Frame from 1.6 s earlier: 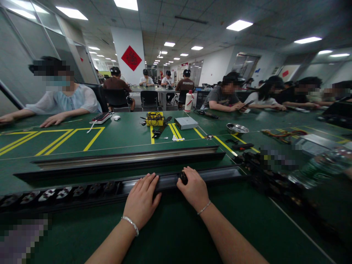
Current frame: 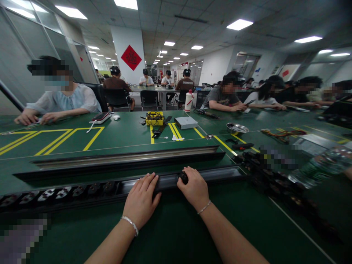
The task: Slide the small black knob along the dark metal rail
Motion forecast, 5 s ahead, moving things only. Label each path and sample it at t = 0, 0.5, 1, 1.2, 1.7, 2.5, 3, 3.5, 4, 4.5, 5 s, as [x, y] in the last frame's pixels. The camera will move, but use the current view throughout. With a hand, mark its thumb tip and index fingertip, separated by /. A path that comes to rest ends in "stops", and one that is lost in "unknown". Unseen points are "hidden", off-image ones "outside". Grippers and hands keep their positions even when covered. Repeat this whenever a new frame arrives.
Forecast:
left hand: [158, 193]/[159, 177] [159, 192]/[158, 177] [159, 193]/[159, 177] [158, 193]/[159, 177] [162, 194]/[163, 177] [177, 192]/[179, 177] [177, 190]/[180, 177] [177, 190]/[180, 177] stops

